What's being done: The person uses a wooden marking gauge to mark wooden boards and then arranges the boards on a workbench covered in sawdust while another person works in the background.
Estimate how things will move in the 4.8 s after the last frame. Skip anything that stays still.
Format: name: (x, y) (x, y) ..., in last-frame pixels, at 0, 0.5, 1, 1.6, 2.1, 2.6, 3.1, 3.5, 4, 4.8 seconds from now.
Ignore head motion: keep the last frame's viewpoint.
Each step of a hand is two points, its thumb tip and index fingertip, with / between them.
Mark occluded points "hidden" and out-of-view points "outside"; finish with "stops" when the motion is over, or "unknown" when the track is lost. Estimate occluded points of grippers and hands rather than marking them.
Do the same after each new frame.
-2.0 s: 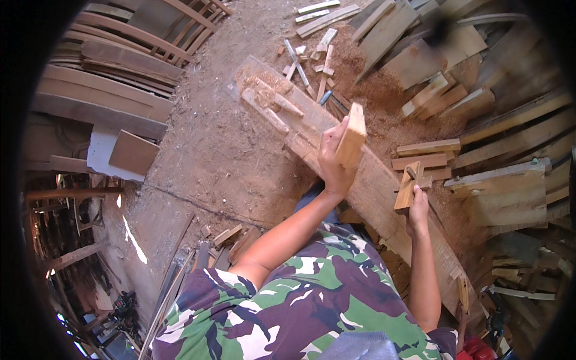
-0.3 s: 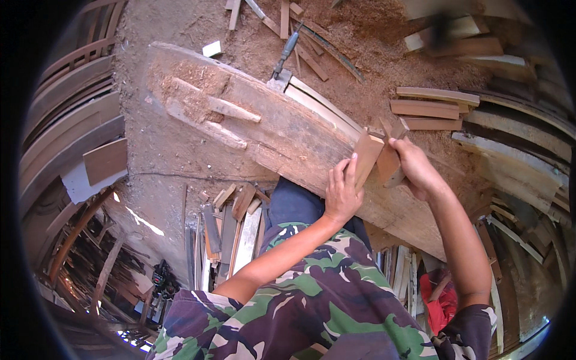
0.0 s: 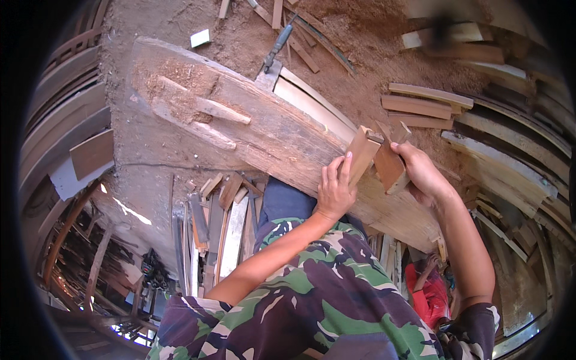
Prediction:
wooden marking gauge: (392, 162) (385, 151) (393, 166) (411, 176) (419, 177) (418, 159) (423, 157) (423, 156) (435, 170) (454, 184)
short brown wooden board: (361, 156) (361, 159) (363, 158) (367, 147) (434, 182) (456, 118) (448, 115) stops
long grooved wooden board: (473, 304) (473, 304) (473, 304) (473, 304) (473, 304) (473, 304) (473, 304) (473, 304) (473, 304) (456, 291)
left hand: (350, 184)/(348, 153) (350, 186)/(347, 155) (350, 186)/(349, 155) (359, 173)/(356, 144) (408, 188)/(442, 204) (461, 123)/(466, 115) (464, 117)/(468, 102) (455, 127)/(454, 115) (477, 204)/(485, 193) (450, 258)/(452, 243)
right hand: (394, 145)/(385, 150) (386, 136)/(377, 139) (394, 143)/(384, 148) (416, 181)/(420, 164) (414, 170)/(433, 170) (404, 160)/(428, 161) (405, 159)/(427, 159) (405, 160)/(426, 158) (420, 171)/(441, 171) (435, 190)/(443, 184)

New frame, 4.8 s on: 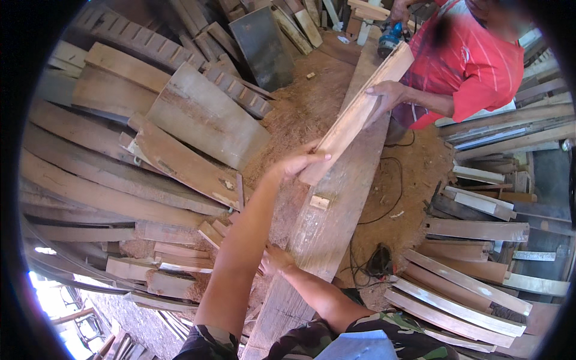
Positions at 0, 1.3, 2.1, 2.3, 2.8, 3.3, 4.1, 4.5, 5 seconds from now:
wooden marking gauge: (247, 232) (245, 248) (247, 245) (248, 246) (248, 246) (255, 244) (260, 238) (264, 234) (259, 238)
long grooved wooden board: (357, 112) (338, 140) (345, 147) (345, 149) (368, 125) (386, 116) (336, 148) stops
left hand: (330, 155)/(324, 144) (317, 198)/(318, 181) (333, 188)/(329, 175) (332, 188)/(329, 175) (349, 170)/(345, 157) (364, 148)/(360, 135) (206, 284)/(208, 282) (197, 263)/(188, 267) (182, 265)/(179, 269)
right hand: (258, 261)/(253, 246) (256, 267)/(253, 251) (256, 262)/(252, 247) (256, 262)/(253, 248) (258, 263)/(254, 249) (261, 257)/(261, 244) (271, 250)/(260, 235) (276, 243)/(265, 229) (271, 247)/(259, 235)

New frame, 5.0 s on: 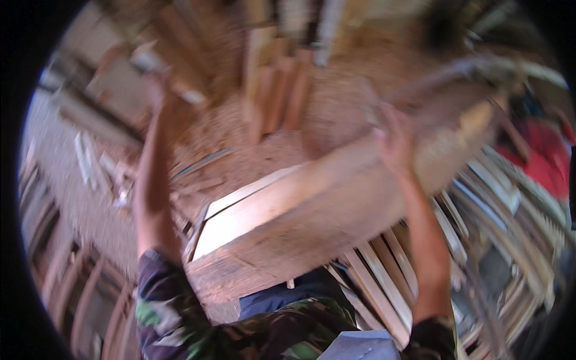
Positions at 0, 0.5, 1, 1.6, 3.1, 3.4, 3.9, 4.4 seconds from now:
wooden marking gauge: (375, 108) (376, 99) (329, 208) (244, 229) (227, 230) (245, 275) (301, 269) (346, 286)
wooden board with white patch: (169, 76) (149, 194) (252, 254) (242, 244) (241, 248) (241, 244) (220, 249) (221, 356)
left hand: (170, 67)/(157, 71) (91, 195)/(96, 171) (231, 241)/(209, 239) (265, 253)/(225, 244) (278, 261)/(232, 244) (273, 256)/(228, 240) (242, 262)/(203, 263) outside
right hand: (379, 130)/(386, 106) (376, 124)/(386, 99) (322, 223)/(339, 180) (224, 216)/(239, 221) (209, 221)/(231, 227) (218, 255)/(245, 258) (302, 279)/(301, 243) (358, 290)/(345, 276)

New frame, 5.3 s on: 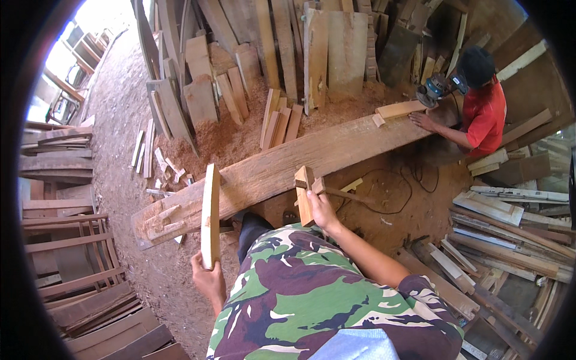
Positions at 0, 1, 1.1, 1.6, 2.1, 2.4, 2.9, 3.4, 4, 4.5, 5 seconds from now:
wooden marking gauge: (306, 193) (281, 180) (269, 172) (231, 146) (231, 144) (230, 143) (231, 139) (235, 147) (238, 142) (247, 144) (271, 127)
wooden board with white patch: (211, 216) (245, 190) (243, 191) (246, 177) (250, 174) (251, 174) (251, 170) (251, 170) (254, 168) (249, 166) (216, 146)
left hand: (215, 260)/(203, 254) (251, 186)/(230, 177) (252, 191)/(229, 183) (255, 186)/(230, 173) (256, 186)/(234, 173) (256, 186)/(234, 173) (257, 184)/(234, 171) (256, 185)/(234, 171) (258, 185)/(236, 170) (257, 182)/(234, 165) (227, 164)/(194, 143)
right hand: (307, 191)/(302, 187) (275, 174)/(278, 175) (267, 165)/(272, 169) (225, 140)/(234, 147) (223, 140)/(235, 146) (222, 138)/(233, 144) (223, 134)/(235, 141) (229, 142)/(239, 149) (230, 139)/(239, 146) (238, 137)/(248, 145) (269, 141)/(271, 120)

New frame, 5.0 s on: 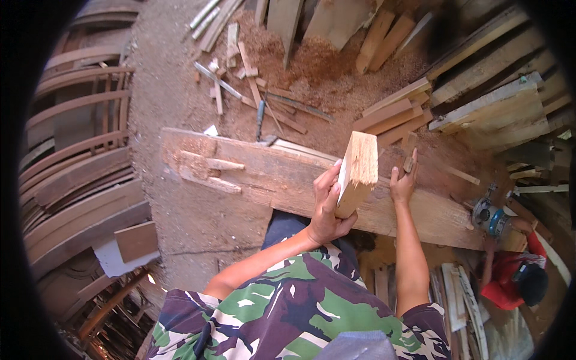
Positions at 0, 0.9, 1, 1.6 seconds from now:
wooden marking gauge: (409, 155) (393, 147) (391, 146) (385, 153)
wooden board with white patch: (356, 174) (407, 98) (412, 100) (401, 107)
left hand: (351, 205)/(342, 182) (409, 101)/(415, 76) (410, 103)/(418, 79) (399, 92)/(406, 76)
right hand: (395, 166)/(416, 148) (378, 165)/(401, 146) (378, 165)/(401, 146) (371, 176)/(396, 154)

